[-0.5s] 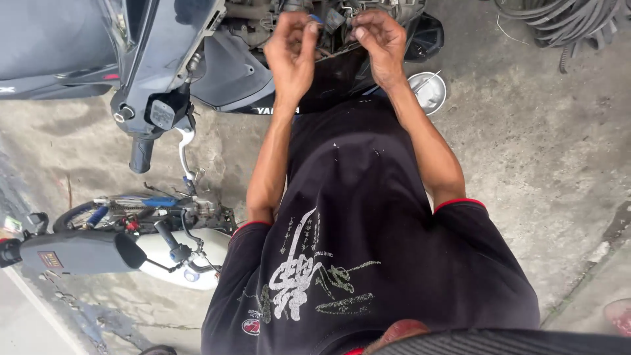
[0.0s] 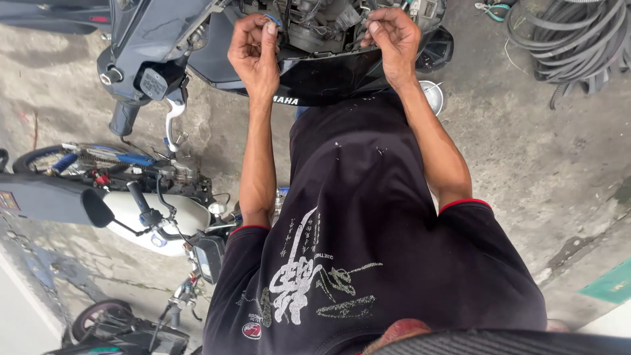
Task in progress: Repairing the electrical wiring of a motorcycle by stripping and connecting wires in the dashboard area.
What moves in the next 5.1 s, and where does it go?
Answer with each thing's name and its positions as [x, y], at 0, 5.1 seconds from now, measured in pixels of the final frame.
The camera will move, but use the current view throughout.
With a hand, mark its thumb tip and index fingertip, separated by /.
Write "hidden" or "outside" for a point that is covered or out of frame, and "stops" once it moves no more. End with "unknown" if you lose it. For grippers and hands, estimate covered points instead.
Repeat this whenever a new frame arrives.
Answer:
right hand: [371, 23]/[369, 19] [370, 41]/[368, 34]

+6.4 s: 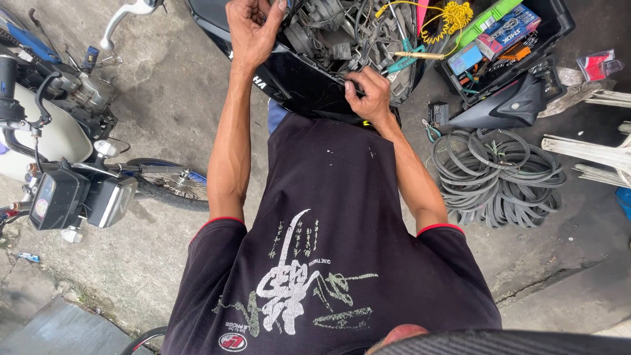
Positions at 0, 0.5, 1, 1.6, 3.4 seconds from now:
brass test light probe with yellow coiled cord: [420, 55] [420, 55] [420, 55] [420, 55] [385, 51]
black wire bundle with blue connector: [282, 6] [284, 11] [289, 12] [296, 13] hidden
left hand: outside/[267, 21] [283, 1]/[269, 18] outside/[267, 22] [295, 9]/[273, 28] [311, 27]/[291, 45]
right hand: [346, 80]/[346, 76] [346, 80]/[346, 75] [347, 80]/[347, 76] [356, 77]/[355, 75] [387, 59]/[378, 43]

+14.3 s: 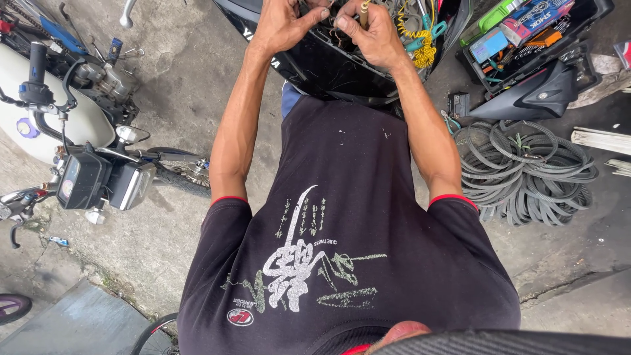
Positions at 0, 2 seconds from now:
right hand: [337, 17]/[341, 24] outside/[376, 1]

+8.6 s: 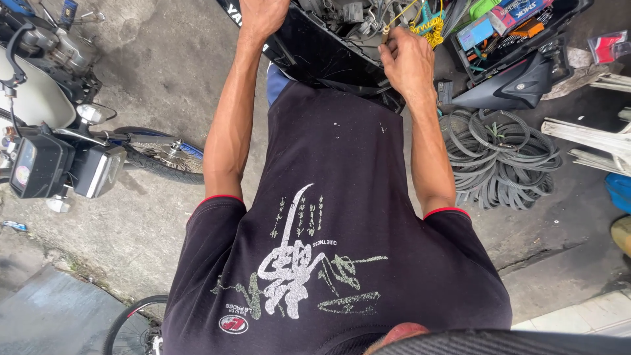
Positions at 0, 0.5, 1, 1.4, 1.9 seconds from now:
brass test light probe with yellow coiled cord: [385, 35] [383, 36] [408, 39] [433, 42] [433, 42]
black wire bundle with blue connector: hidden hidden outside [369, 39] [376, 58]
right hand: [381, 47]/[388, 47] [382, 47]/[389, 51] outside [362, 1]/outside [373, 32]/[357, 32]

